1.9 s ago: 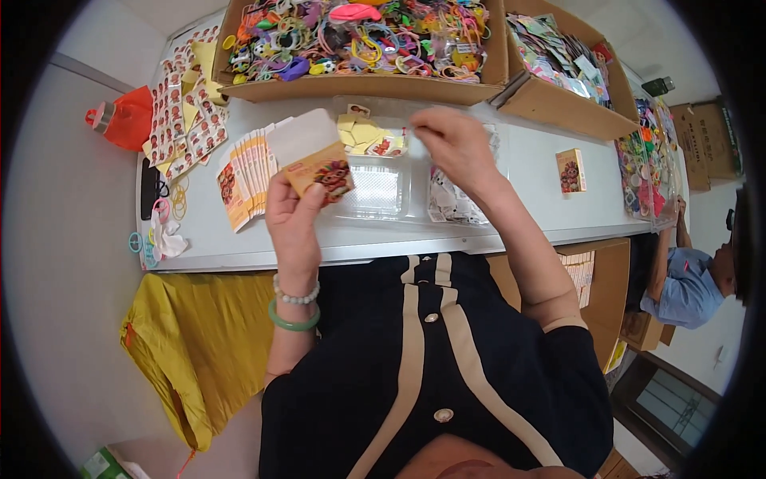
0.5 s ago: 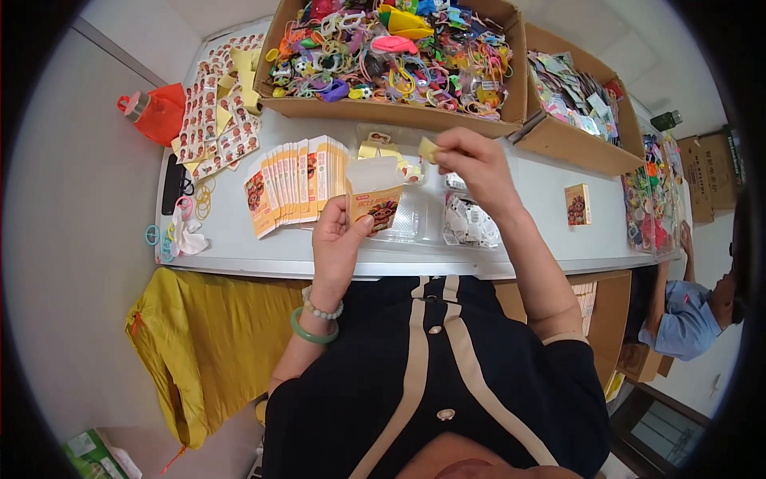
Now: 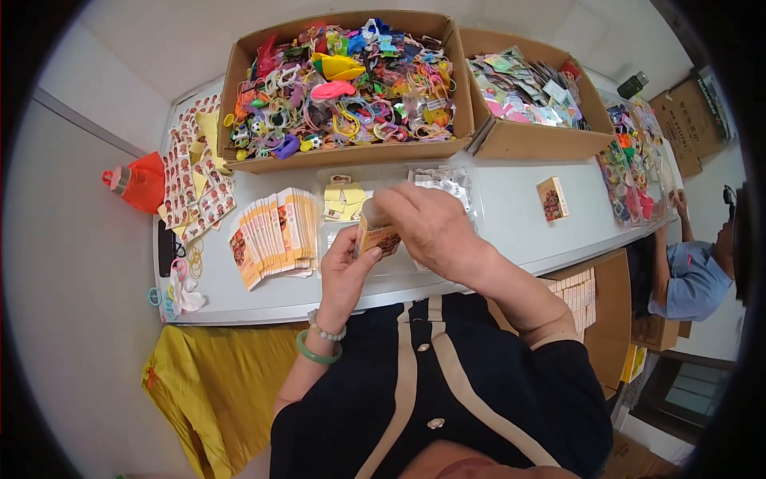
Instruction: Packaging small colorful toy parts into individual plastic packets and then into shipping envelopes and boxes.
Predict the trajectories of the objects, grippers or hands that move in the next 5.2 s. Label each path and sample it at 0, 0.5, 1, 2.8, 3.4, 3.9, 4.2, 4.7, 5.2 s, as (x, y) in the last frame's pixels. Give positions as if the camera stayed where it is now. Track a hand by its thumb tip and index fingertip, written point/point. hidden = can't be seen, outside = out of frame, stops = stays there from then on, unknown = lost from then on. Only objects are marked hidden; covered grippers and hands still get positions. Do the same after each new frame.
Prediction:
orange printed carton: (378, 234) (362, 213) (361, 214) (388, 251) (394, 252) (418, 297) (407, 311) stops
left hand: (377, 252)/(373, 230) (361, 230)/(358, 216) (363, 233)/(360, 218) (390, 262)/(386, 246) (392, 267)/(385, 247) (402, 302)/(409, 281) (382, 296)/(398, 295) (391, 286)/(405, 282) (398, 286)/(407, 285)
right hand: (397, 223)/(382, 205) (396, 126)/(392, 116) (403, 113)/(407, 109) (407, 239)/(394, 230) (428, 230)/(413, 231) (420, 283)/(409, 277) (404, 298)/(394, 295) (417, 294)/(407, 284) (419, 293)/(417, 287)

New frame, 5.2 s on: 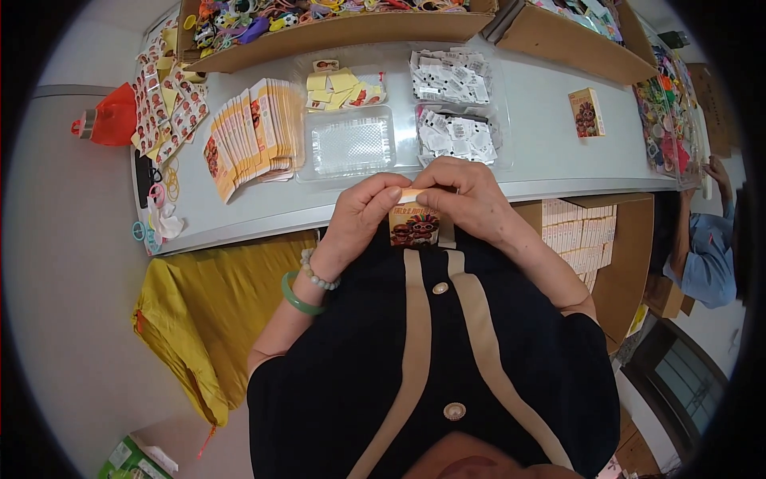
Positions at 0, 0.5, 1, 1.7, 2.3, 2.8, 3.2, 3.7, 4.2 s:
orange printed carton: (414, 220) (408, 220) (413, 221) (411, 216) (550, 83) (582, 100) (599, 117) stops
orange printed carton: (217, 166) (217, 166) (217, 166) (217, 166) (217, 166) (217, 166) (218, 155) (180, 179) (396, 141)
left hand: (397, 189)/(409, 188) (396, 200)/(406, 186) (399, 219)/(409, 184) (397, 206)/(405, 185) (366, 140)/(366, 116) (263, 152)/(224, 141) (248, 161)/(212, 156) (175, 197)/(180, 188) (386, 171)/(373, 133)
right hand: (423, 199)/(421, 192) (429, 207)/(419, 191) (430, 206)/(415, 195) (433, 200)/(424, 185) (546, 109)/(558, 92) (568, 108)/(571, 97) (533, 106)/(531, 94) (437, 144)/(429, 128) (416, 138)/(402, 115)

